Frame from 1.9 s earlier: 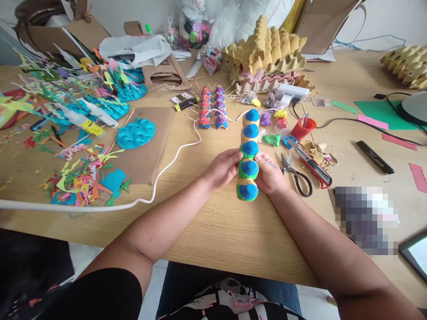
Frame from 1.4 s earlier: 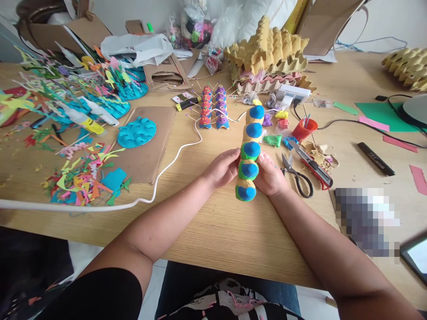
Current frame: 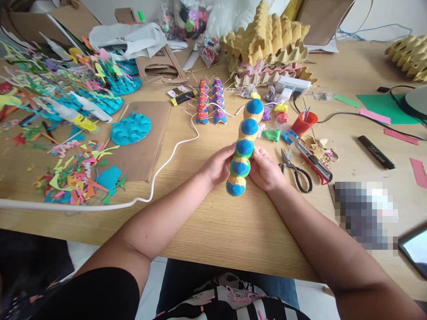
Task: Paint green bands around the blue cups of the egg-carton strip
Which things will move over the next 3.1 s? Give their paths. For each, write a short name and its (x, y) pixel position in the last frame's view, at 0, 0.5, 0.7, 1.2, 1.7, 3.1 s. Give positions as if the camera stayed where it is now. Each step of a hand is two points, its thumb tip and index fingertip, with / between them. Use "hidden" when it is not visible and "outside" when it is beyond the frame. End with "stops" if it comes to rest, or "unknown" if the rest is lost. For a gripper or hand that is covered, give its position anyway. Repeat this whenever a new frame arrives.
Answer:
left hand: (237, 140)/(245, 149) (235, 140)/(244, 148) (236, 140)/(245, 148) (234, 139)/(245, 147) (237, 137)/(246, 149) (255, 158)/(244, 163)
right hand: (255, 149)/(251, 153) (253, 150)/(249, 153) (254, 150)/(249, 153) (250, 150)/(247, 151) (246, 152)/(245, 157) (259, 140)/(251, 149)

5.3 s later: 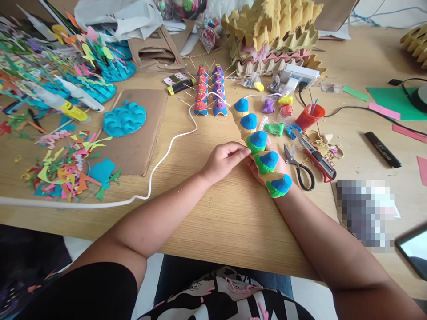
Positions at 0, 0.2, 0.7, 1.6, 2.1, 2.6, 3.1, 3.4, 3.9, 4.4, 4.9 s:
blue and green egg-carton strip: (258, 143) (256, 144) (261, 141) (263, 140) (259, 142) (258, 142) (254, 143) (254, 142) (240, 139) stops
thin blue stick tool: hidden hidden hidden hidden hidden hidden hidden hidden (258, 144) (261, 152) (261, 154)
left hand: (256, 151)/(250, 157) (257, 155)/(250, 159) (253, 149)/(247, 154) (251, 147)/(245, 146) (253, 149)/(250, 150) (248, 141)/(247, 150) (248, 142)/(243, 150) (244, 139)/(242, 149) (228, 123)/(240, 142) (231, 122)/(234, 146) (230, 124)/(236, 144)
right hand: (269, 135)/(253, 149) (265, 134)/(255, 146) (269, 130)/(258, 145) (270, 129)/(261, 141) (269, 132)/(258, 145) (269, 132)/(256, 144) (265, 135)/(254, 144) (263, 135)/(255, 145) (264, 136)/(258, 141) (255, 146)/(256, 151) (246, 150)/(250, 154)

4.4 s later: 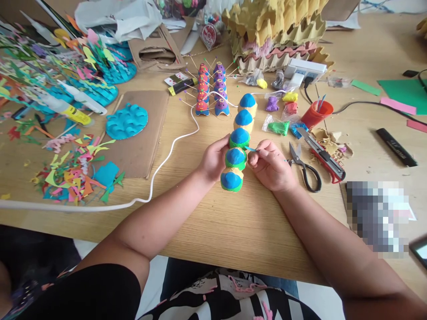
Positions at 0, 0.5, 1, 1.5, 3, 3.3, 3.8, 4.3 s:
left hand: (234, 123)/(237, 148) (232, 125)/(239, 145) (235, 127)/(239, 145) (235, 131)/(234, 142) (241, 134)/(234, 145) (241, 134)/(234, 146) (241, 135)/(236, 145) (234, 134)/(240, 147)
right hand: (259, 147)/(260, 152) (250, 152)/(254, 156) (248, 152)/(252, 155) (246, 152)/(250, 154) (245, 153)/(249, 157) (246, 152)/(250, 156) (245, 152)/(251, 157) (252, 149)/(255, 154)

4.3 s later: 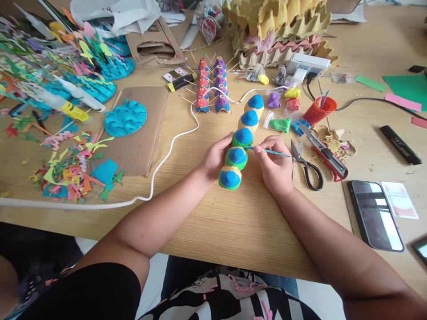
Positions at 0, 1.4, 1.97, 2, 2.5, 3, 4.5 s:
blue and green egg-carton strip: (243, 139) (243, 139) (244, 139) (245, 139) (249, 134) (253, 134) (255, 136)
thin blue stick tool: (269, 151) (269, 150) (268, 148) (269, 148) (272, 145) hidden (280, 151)
left hand: (235, 131)/(241, 144) (235, 133)/(238, 147) (236, 132)/(252, 136) (236, 133)/(252, 137) (242, 124)/(255, 134) (245, 126)/(257, 134) (247, 128)/(259, 134)
right hand: (254, 146)/(256, 152) (256, 144)/(259, 151) (261, 142)/(265, 149) (261, 142)/(265, 149) (271, 136)/(270, 142) (269, 131)/(262, 144) (264, 136)/(262, 143)

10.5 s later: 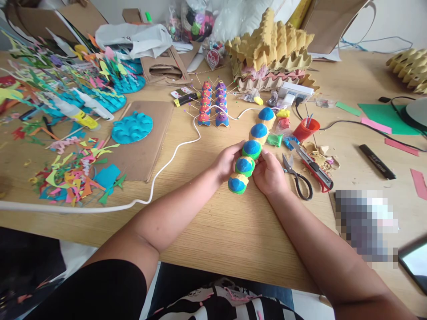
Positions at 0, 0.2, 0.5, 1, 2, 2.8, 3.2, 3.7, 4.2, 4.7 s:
left hand: (245, 141)/(259, 146) (245, 141)/(258, 146) (245, 141)/(256, 146) (245, 141)/(258, 147) (245, 141)/(254, 149) (241, 138)/(242, 148) (242, 137)/(241, 149) (244, 137)/(245, 148) (242, 139)/(250, 149) (244, 140)/(251, 150)
right hand: (261, 147)/(259, 155) (261, 147)/(260, 157) (261, 146)/(259, 156) (261, 147)/(259, 157) (262, 147)/(258, 154) (254, 151)/(250, 150) (254, 151)/(251, 155) (257, 150)/(252, 156) (254, 152)/(251, 157) (251, 154)/(250, 156)

